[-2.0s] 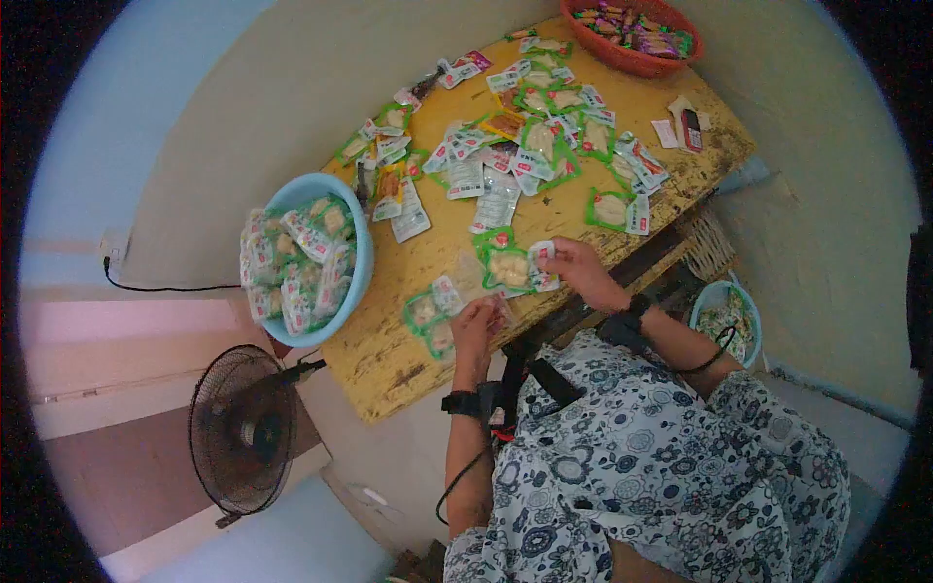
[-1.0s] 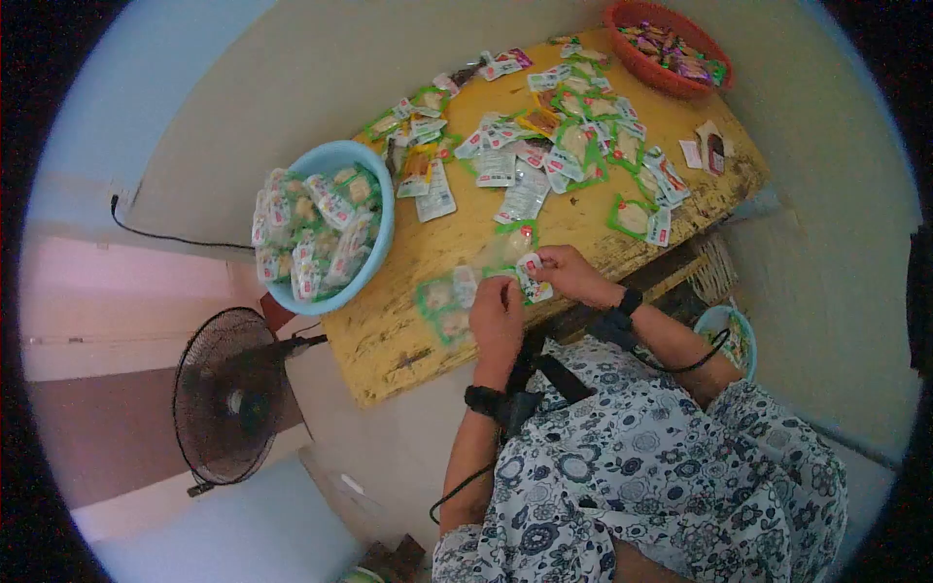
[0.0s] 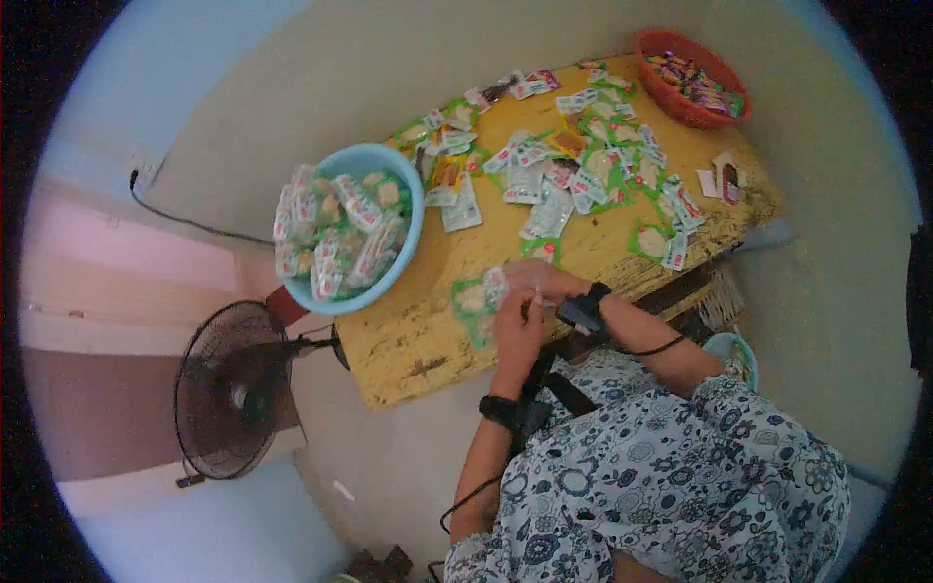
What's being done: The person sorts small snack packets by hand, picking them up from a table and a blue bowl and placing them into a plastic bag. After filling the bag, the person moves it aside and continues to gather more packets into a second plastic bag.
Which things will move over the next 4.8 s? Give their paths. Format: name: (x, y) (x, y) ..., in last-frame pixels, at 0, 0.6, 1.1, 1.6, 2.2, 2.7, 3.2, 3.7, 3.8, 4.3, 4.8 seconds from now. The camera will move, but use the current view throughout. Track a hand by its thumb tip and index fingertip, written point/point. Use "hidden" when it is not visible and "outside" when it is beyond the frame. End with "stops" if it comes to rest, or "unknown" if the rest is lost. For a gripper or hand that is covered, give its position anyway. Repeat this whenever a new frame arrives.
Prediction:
clear plastic bag of snack packets: (488, 299) (493, 298) (494, 302) (495, 301) (491, 304) (490, 310) (492, 306) (489, 310) (489, 309) (509, 301) (502, 306)
orange snack packet: (566, 143) (566, 143) (566, 143) (566, 143) (576, 122) (606, 118) (613, 122) stops
silver-backed snack packet: (523, 184) (523, 184) (523, 184) (523, 184) (523, 184) (523, 184) (524, 196) (495, 216) (497, 215) (500, 238) (500, 238)
left hand: (538, 300)/(535, 299) (524, 304)/(525, 312) (529, 310)/(529, 315) (534, 309)/(535, 316) (532, 313)/(533, 316) (531, 316)/(531, 319) (536, 314)/(538, 319) (536, 318)/(535, 322) (534, 319)/(533, 322) (545, 313)/(544, 318) (538, 317)/(537, 323)
right hand: (514, 294)/(513, 286) (570, 259)/(565, 254) (579, 194)/(571, 169) (626, 186)/(622, 160) (575, 175)/(563, 149) (590, 150)/(590, 136) (535, 189)/(532, 167) (512, 254)/(493, 236) (517, 253)/(496, 235) (622, 210)/(628, 181) (597, 232)/(589, 209)

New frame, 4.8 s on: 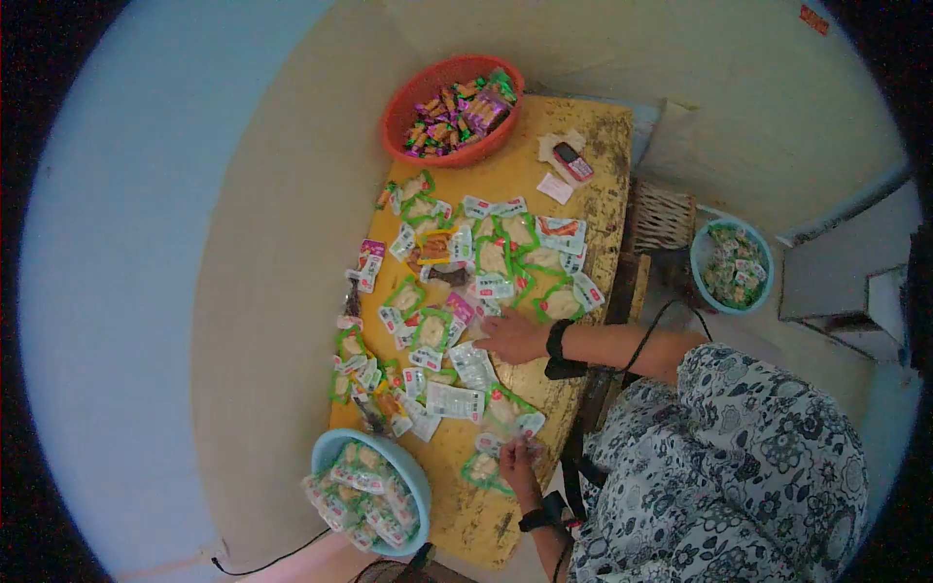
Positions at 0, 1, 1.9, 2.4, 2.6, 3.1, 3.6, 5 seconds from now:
clear plastic bag of snack packets: (493, 458) (485, 462) (486, 462) (485, 463) (484, 462) (487, 458) (511, 446) hidden
left hand: (520, 441)/(524, 443) (510, 445)/(516, 443) (518, 446)/(521, 442) (516, 445)/(519, 444) (516, 445)/(519, 444) (516, 447)/(518, 449) (536, 435)/(537, 438) (545, 414)/(544, 414)
right hand: (500, 354)/(481, 342) (512, 319)/(492, 302) (386, 425)/(376, 423) (393, 394)/(383, 394) (397, 383)/(390, 383) (447, 399)/(438, 394) (644, 309)/(640, 297) (735, 285)/(738, 288)

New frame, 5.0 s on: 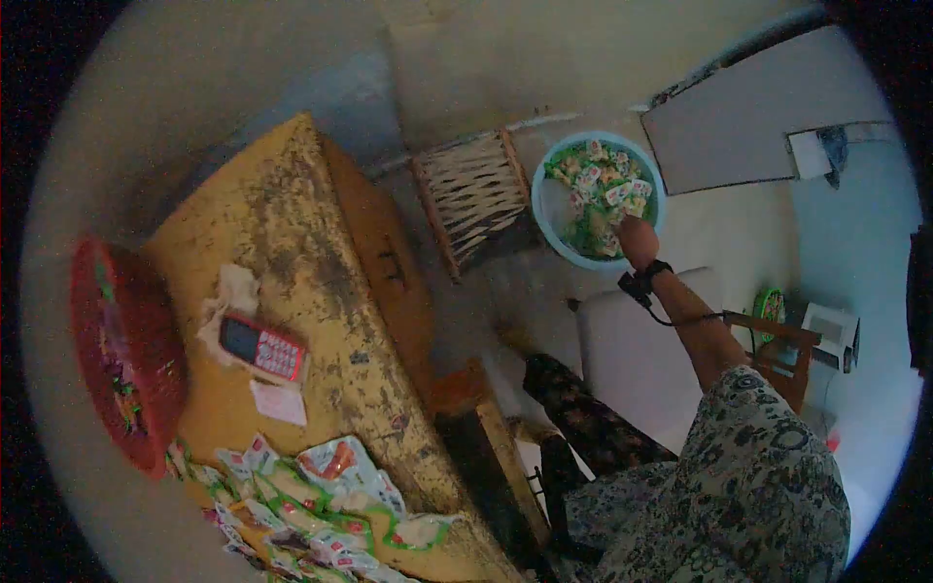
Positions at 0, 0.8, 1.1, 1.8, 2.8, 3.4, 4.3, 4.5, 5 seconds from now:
clear plastic bag of snack packets: hidden outside outside (473, 572) outside (478, 566) (481, 551) (478, 547) (475, 546)
green and white snack packet: hidden (426, 574) (418, 543) (463, 554) (465, 546) (484, 533) hidden hidden hidden
green and white snack packet: hidden hidden (385, 476) (378, 458) stops
left hand: (480, 541)/(479, 540) outside (494, 580)/(493, 575) (488, 561)/(488, 555) outside/(484, 582) outside (486, 558)/(474, 566) stops
right hand: (616, 229)/(622, 228) (446, 569)/(444, 560) (427, 538)/(422, 527) (452, 553)/(450, 545) (466, 545)/(466, 541) (488, 534)/(478, 523) (488, 546)/(480, 529) (468, 531)/(445, 503) (483, 530)/(459, 521)

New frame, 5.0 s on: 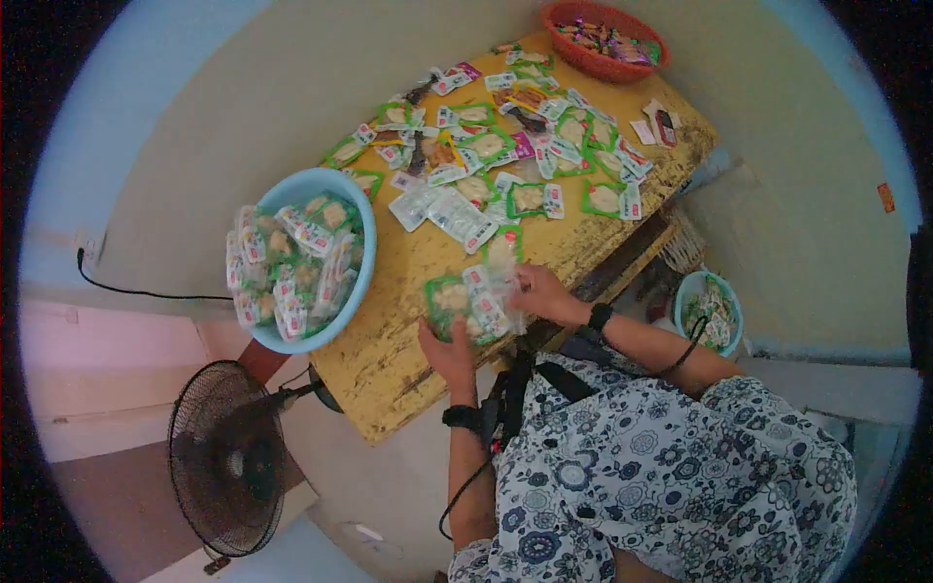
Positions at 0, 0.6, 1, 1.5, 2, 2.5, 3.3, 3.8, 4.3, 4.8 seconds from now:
clear plastic bag of snack packets: (471, 305) (431, 319) (455, 294) (447, 287) (437, 307) (456, 307) (469, 301) (466, 301) (495, 314) (514, 327)
left hand: (460, 317)/(422, 318) (443, 330)/(385, 319) (477, 316)/(424, 281) (446, 320)/(421, 299) (433, 327)/(427, 314) (443, 333)/(431, 317) (484, 327)/(460, 308) (470, 321)/(448, 299) (433, 321)/(429, 312) (487, 354)/(481, 341)
right hand: (505, 302)/(503, 278) (442, 286)/(419, 285) (455, 248)/(440, 244) (464, 237)/(456, 227) (475, 307)/(467, 253) (487, 319)/(473, 272) (493, 312)/(480, 274) (491, 303)/(483, 281) (500, 263)/(490, 256) (550, 300)/(543, 292)

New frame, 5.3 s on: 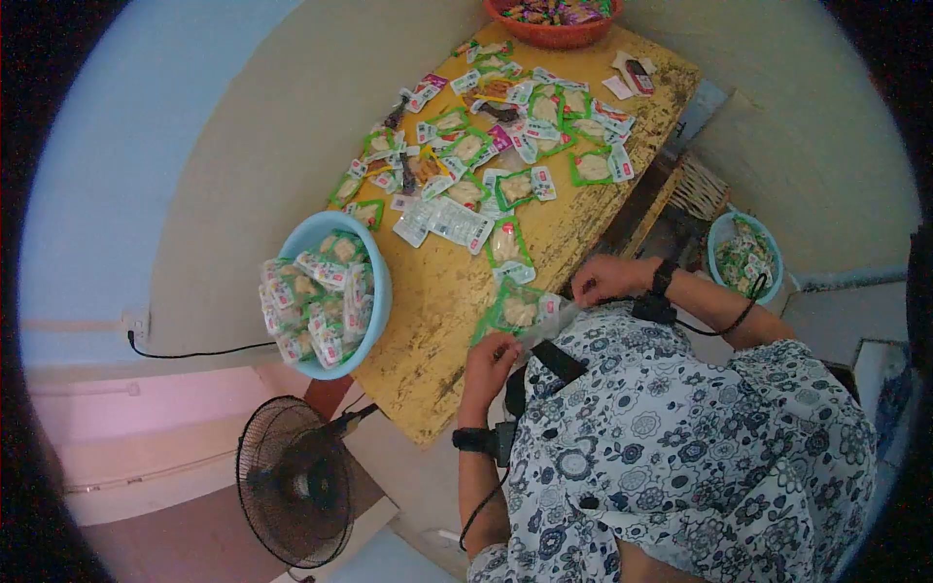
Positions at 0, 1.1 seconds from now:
clear plastic bag of snack packets: (522, 316) (460, 304)
left hand: (518, 347)/(513, 343) (421, 327)/(403, 319)
right hand: (587, 310)/(579, 302) (465, 259)/(462, 251)

